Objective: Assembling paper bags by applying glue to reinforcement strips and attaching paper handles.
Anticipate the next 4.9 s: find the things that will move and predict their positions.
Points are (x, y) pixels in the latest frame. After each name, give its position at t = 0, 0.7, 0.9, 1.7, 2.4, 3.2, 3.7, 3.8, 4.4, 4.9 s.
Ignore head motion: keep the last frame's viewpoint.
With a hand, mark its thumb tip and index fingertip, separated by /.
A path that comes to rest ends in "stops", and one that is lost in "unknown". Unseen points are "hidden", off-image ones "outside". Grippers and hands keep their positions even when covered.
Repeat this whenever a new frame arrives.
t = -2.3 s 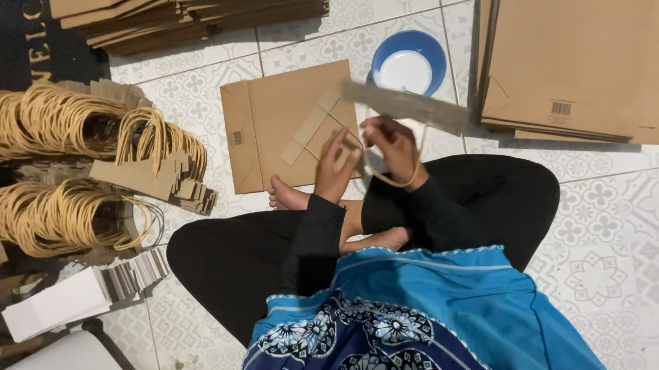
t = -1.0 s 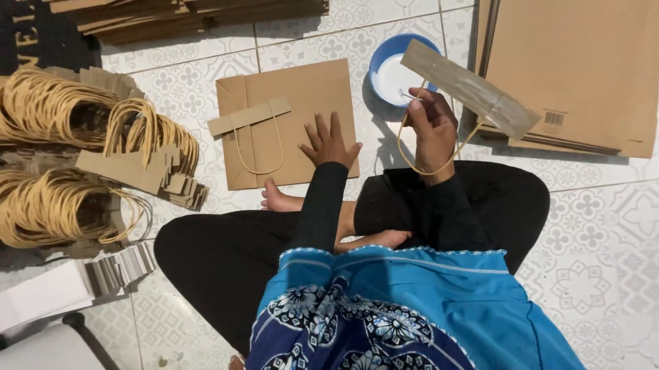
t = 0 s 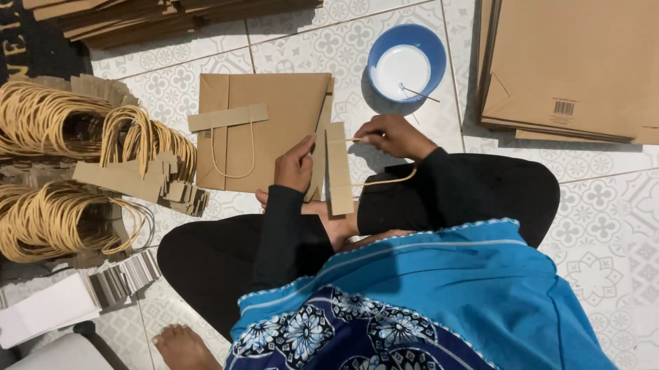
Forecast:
paper handle with reinforcement strip: (345, 168) (334, 150) (335, 151) (339, 150) (338, 151) (342, 149) stops
left hand: (305, 158)/(314, 135) (310, 160)/(319, 139) (315, 159)/(323, 140) (322, 146)/(320, 147) stops
right hand: (363, 138)/(359, 137) (347, 127)/(341, 126) (348, 125)/(344, 128) (350, 126)/(344, 128) (351, 126)/(342, 129) stops

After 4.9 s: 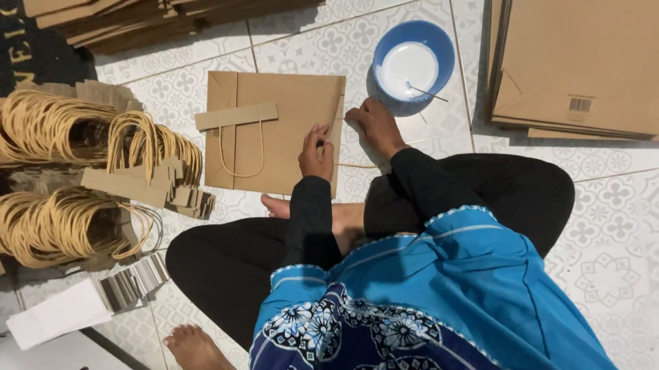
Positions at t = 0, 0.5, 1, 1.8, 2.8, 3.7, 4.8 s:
brown paper bag: (274, 133) (275, 136) (277, 132) (277, 135) (276, 132) (287, 143) (283, 107)
paper handle with reinforcement strip: (346, 144) (348, 147) (358, 137) (363, 139) (365, 142) (362, 138) (366, 131)
paper handle with reinforcement strip: (238, 123) (238, 123) (238, 123) (238, 123) (238, 123) (238, 123) (237, 169)
left hand: (328, 144)/(326, 145) (329, 145)/(327, 145) (329, 143)/(327, 142) (332, 147)/(329, 144) (340, 133)/(344, 110) (361, 153)/(352, 132) (222, 176)/(219, 167)
right hand: (356, 119)/(347, 122) (349, 127)/(347, 125) (350, 164)/(347, 165) (352, 168)/(348, 169) (346, 157)/(345, 156) (341, 101)/(343, 84) (327, 167)/(330, 165)

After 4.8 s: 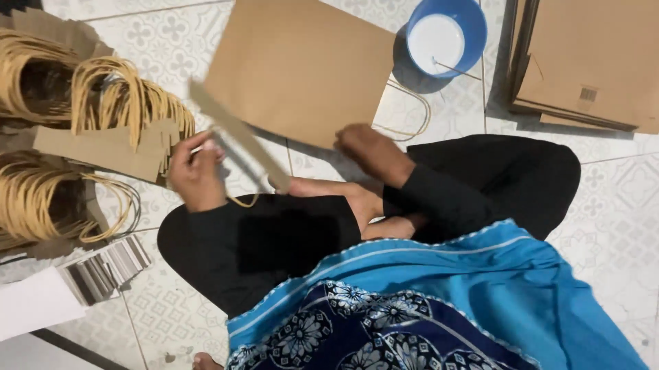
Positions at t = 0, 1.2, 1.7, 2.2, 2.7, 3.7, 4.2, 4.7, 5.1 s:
brown paper bag: (301, 67) (313, 76) stops
paper handle with reinforcement strip: (402, 109) (447, 96) stops
paper handle with reinforcement strip: (237, 139) (338, 116) (343, 117) stops
thin glue brush: (456, 70) (461, 73) (445, 84) (447, 81) (383, 114) (383, 107) (388, 100) (388, 113) (387, 131)
left hand: (212, 145)/(209, 134) (333, 137)/(345, 128) (334, 141)/(340, 126) (330, 141)/(337, 130) (331, 139)/(338, 126) (332, 144)/(341, 129) stops
right hand: (346, 145)/(344, 143) (477, 85)/(475, 80) (463, 89)/(465, 88) (470, 79)/(470, 83) (413, 114)/(407, 108) (414, 109)/(408, 103) (423, 104)/(416, 99) (422, 112)/(416, 109) (418, 128)/(409, 126)

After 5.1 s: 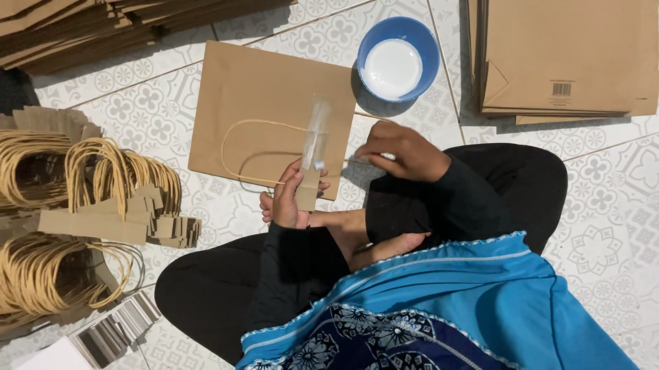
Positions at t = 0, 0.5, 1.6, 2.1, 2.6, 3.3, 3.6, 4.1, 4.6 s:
paper handle with reinforcement strip: (307, 152) (306, 152) (299, 149) (300, 150) (294, 148) (286, 146) (287, 146) (293, 147) (298, 149)
thin glue brush: (343, 160) (344, 138) (330, 163) (322, 177) (316, 182) (318, 194) (323, 159) (326, 137) (345, 109)
left hand: (300, 176)/(308, 159) (300, 175)/(308, 159) (290, 171)/(300, 154) (278, 168)/(300, 154) (273, 167)/(294, 151) (267, 167)/(286, 147) (267, 166)/(288, 147) (271, 166)/(292, 147) (276, 166)/(298, 149)
right hand: (368, 155)/(361, 153) (371, 142)/(365, 137) (354, 164)/(345, 160) (346, 175)/(334, 172) (344, 188)/(328, 176) (345, 181)/(332, 181) (352, 160)/(342, 155) (355, 143)/(349, 137) (370, 117)/(364, 113)

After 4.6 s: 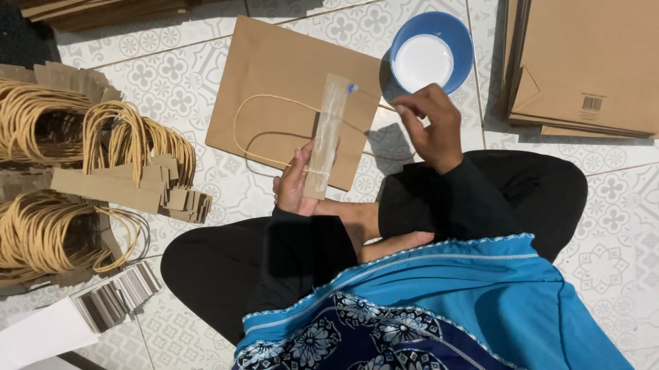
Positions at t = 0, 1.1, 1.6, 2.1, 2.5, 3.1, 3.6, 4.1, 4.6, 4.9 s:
paper handle with reinforcement strip: (318, 136) (323, 140) (319, 136) (317, 132) (316, 132) (303, 133) (299, 131) (310, 138) (337, 140) (332, 161)
thin glue brush: (375, 98) (357, 124) (339, 166) (331, 178) (338, 184) (434, 78) stops
left hand: (295, 150)/(318, 136) (301, 152)/(326, 140) (294, 152)/(318, 138) (291, 150)/(315, 135) (290, 149)/(314, 132) (280, 151)/(308, 130) (279, 150)/(313, 122) (294, 156)/(333, 133) (325, 162)/(328, 137) (327, 155)/(315, 125)
right hand: (397, 110)/(391, 105) (383, 131)/(378, 127) (363, 168)/(356, 164) (360, 177)/(351, 173) (366, 178)/(356, 176) (436, 91)/(436, 90) (340, 163)/(354, 109) (349, 139)/(348, 132) (342, 170)/(350, 157) (327, 172)/(328, 169)

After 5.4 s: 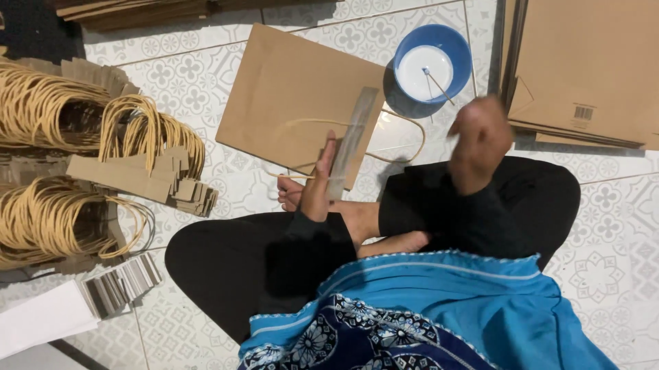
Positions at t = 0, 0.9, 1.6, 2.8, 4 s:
brown paper bag: (301, 104) (301, 104) (301, 104) (285, 94) (278, 100)
paper handle with reinforcement strip: (395, 136) (395, 136) (395, 136) (368, 135) (353, 157)
paper handle with reinforcement strip: (345, 144) (412, 186) (452, 152) (615, 80) (344, 140)
left hand: (324, 157)/(332, 135) (378, 188)/(433, 192) (375, 202)/(434, 211) (315, 142)/(319, 126) (313, 157)/(316, 137)
right hand: (465, 114)/(447, 128) (371, 163)/(374, 152) (425, 121)/(417, 119) (517, 84)/(525, 74) (365, 132)/(363, 130)

